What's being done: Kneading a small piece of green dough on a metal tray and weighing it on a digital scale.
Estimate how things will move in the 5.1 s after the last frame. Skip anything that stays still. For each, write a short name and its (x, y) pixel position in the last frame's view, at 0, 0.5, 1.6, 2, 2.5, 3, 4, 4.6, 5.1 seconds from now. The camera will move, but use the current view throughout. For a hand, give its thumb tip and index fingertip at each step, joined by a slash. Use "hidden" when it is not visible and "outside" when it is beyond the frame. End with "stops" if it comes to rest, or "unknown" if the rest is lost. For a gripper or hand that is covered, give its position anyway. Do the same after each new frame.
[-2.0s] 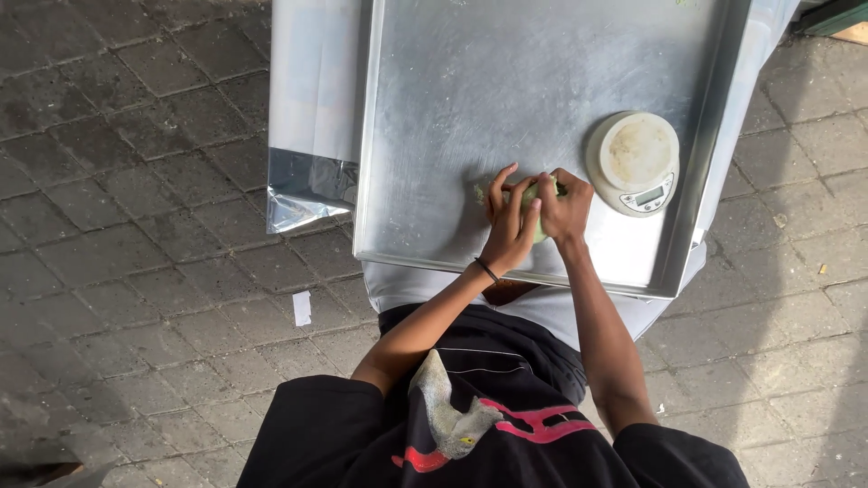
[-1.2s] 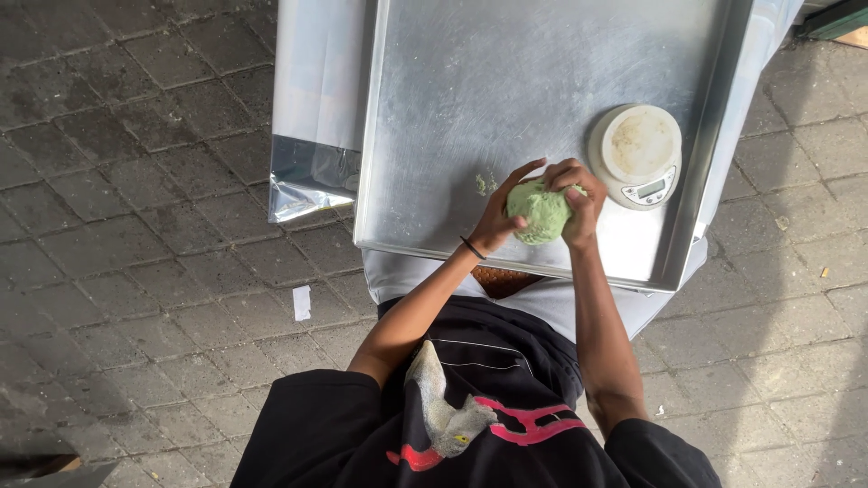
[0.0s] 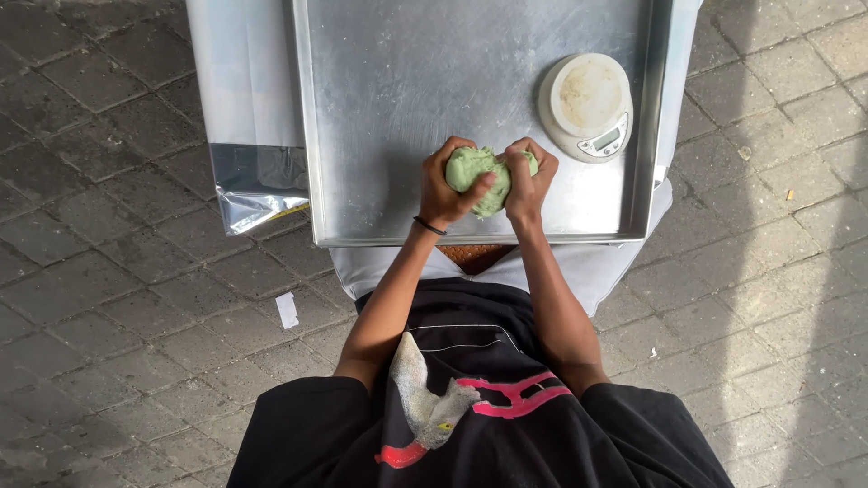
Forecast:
green dough: (484, 178) (473, 190) (470, 182) (474, 197) (483, 171) (474, 151) (475, 146) (481, 161) (478, 173)
left hand: (494, 177)/(477, 158) (466, 164)/(480, 139) (467, 169)/(482, 129) (417, 207)/(483, 141) (441, 152)/(479, 141) (481, 167)/(462, 120) (478, 94)/(460, 135) (487, 166)/(461, 94) (499, 132)/(496, 132)
right hand: (509, 147)/(503, 163) (508, 172)/(491, 181) (454, 174)/(466, 166) (481, 190)/(482, 184) (495, 193)/(501, 164) (496, 138)/(492, 110) (486, 115)/(480, 110) (516, 116)/(498, 112) (486, 147)/(493, 112)

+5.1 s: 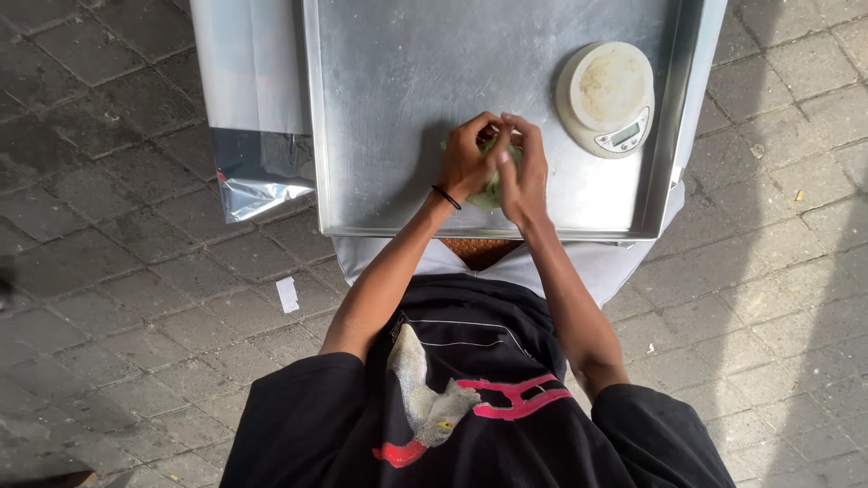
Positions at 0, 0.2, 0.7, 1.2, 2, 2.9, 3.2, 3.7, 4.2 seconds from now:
green dough: (491, 174) (502, 171) (495, 168) (508, 168) (525, 182) (490, 120) (480, 119) (496, 119) (496, 142)
left hand: (514, 131)/(510, 130) (512, 110)/(497, 143) (482, 143)/(489, 118) (495, 164)/(500, 133) (534, 194)/(528, 129) (483, 109)/(480, 89) (474, 98)/(484, 98) (504, 80)/(493, 102) (493, 142)/(493, 125)
right hand: (501, 150)/(510, 112) (484, 163)/(522, 116) (486, 129)/(497, 144) (518, 111)/(521, 140) (538, 139)/(543, 170) (475, 118)/(483, 104) (499, 79)/(491, 120) (518, 56)/(510, 92) (530, 90)/(519, 58)

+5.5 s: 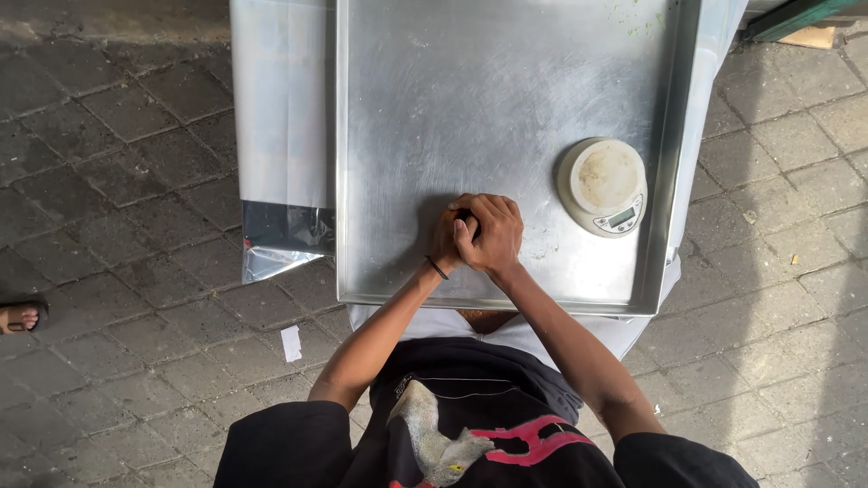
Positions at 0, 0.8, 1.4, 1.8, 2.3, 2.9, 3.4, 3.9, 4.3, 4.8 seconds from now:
green dough: hidden (490, 236) (487, 224) (496, 225) (490, 246) (517, 267) (500, 269) (503, 269) (493, 283) (490, 260)
left hand: (485, 219)/(476, 226) (446, 197)/(479, 189) (452, 221)/(459, 198) (458, 225)/(463, 204) (446, 222)/(464, 203) (456, 238)/(493, 228) (473, 270)/(485, 239) (491, 277)/(499, 232) (485, 253)/(487, 262) (459, 235)/(465, 249)
right hand: (451, 222)/(454, 210) (457, 253)/(482, 215) (470, 213)/(487, 202) (489, 175)/(500, 203) (481, 254)/(495, 253) (544, 276)/(541, 262) (536, 277)/(558, 237) (505, 244)/(509, 240) (514, 242)/(504, 260) (497, 271)/(502, 213)

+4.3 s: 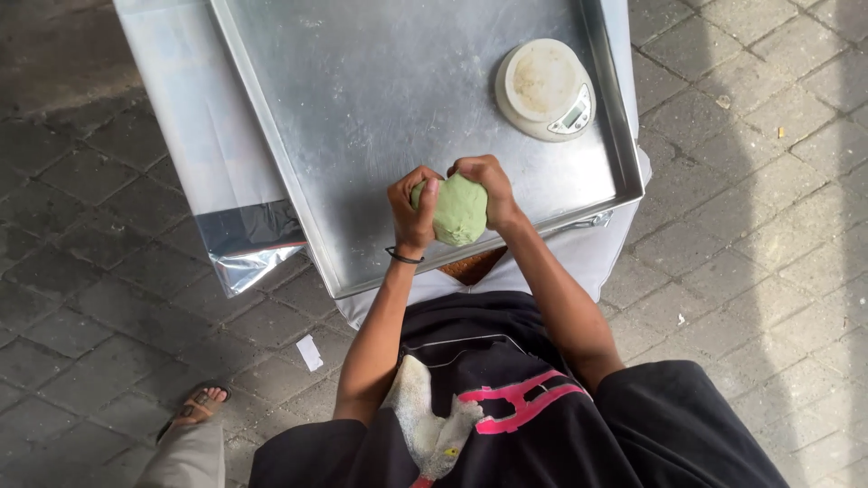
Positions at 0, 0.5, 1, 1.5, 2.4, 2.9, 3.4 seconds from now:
green dough: (456, 209) (439, 182) (453, 169) (422, 196) (439, 158) (459, 152) (453, 157)
left hand: (434, 178)/(443, 190) (402, 166)/(416, 181) (428, 168)/(428, 150) (370, 184)/(384, 175) (421, 156)/(413, 124) (448, 129)/(437, 154) (407, 112)/(414, 112)
right hand: (465, 162)/(463, 185) (442, 184)/(437, 129) (438, 175)/(451, 149) (421, 194)/(426, 177) (473, 113)/(474, 139) (486, 131)/(490, 110) (488, 127)/(480, 121)

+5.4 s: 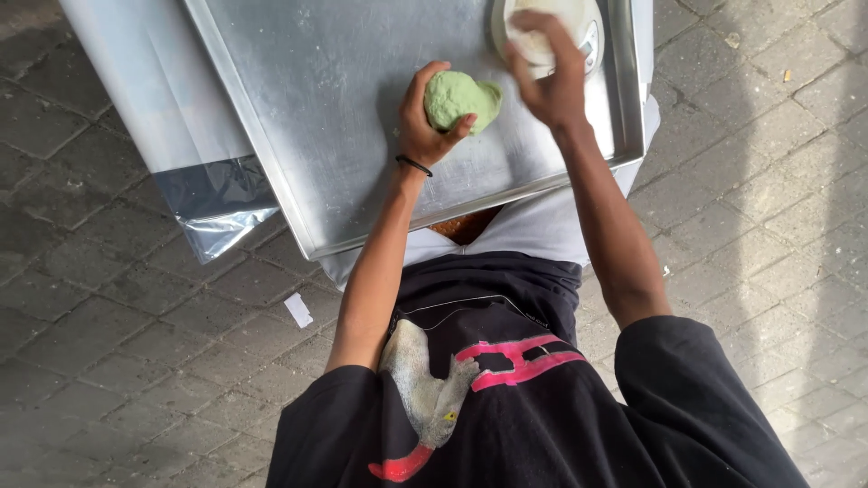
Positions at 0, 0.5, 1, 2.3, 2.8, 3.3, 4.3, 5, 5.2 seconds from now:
round white digital scale: (548, 27) (548, 48) hidden (561, 112) (561, 112) (561, 112) (551, 118) stops
left hand: (473, 114)/(446, 63) (460, 101)/(436, 67) (453, 95)/(432, 65) (450, 94)/(432, 65) (447, 94)/(430, 66) (454, 94)/(436, 69) (454, 99)/(435, 72) (448, 95)/(429, 68) (447, 92)/(427, 68)
right hand: (506, 40)/(515, 15) (516, 61)/outside unknown

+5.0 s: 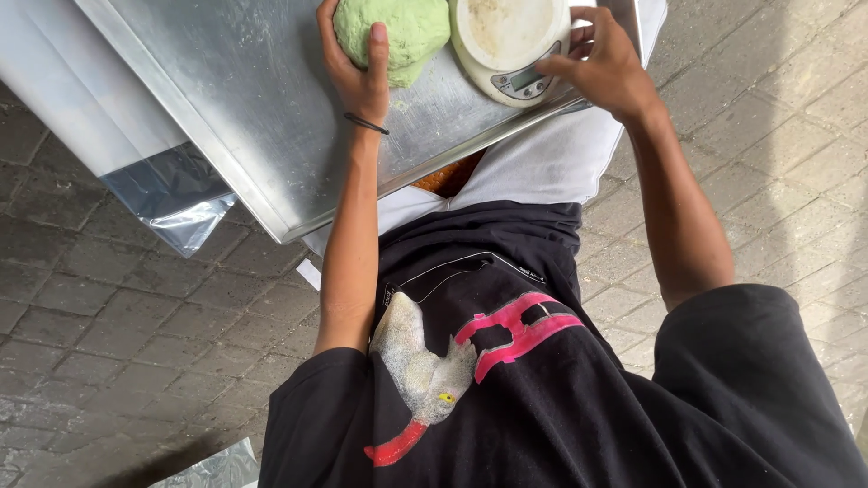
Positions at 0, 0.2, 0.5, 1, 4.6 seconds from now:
green dough: (393, 30) (389, 30) (387, 28) (327, 36) (332, 85)
round white digital scale: (511, 34) (508, 39) (531, 29) (457, 41) (506, 24)
left hand: (377, 28)/outside (376, 24)/outside (379, 29)/outside (413, 50)/outside (310, 106)/(341, 38)
right hand: (539, 68)/(566, 30) (524, 83)/(539, 18) (556, 85)/(563, 19) (486, 120)/(504, 34) (390, 92)/(370, 58)

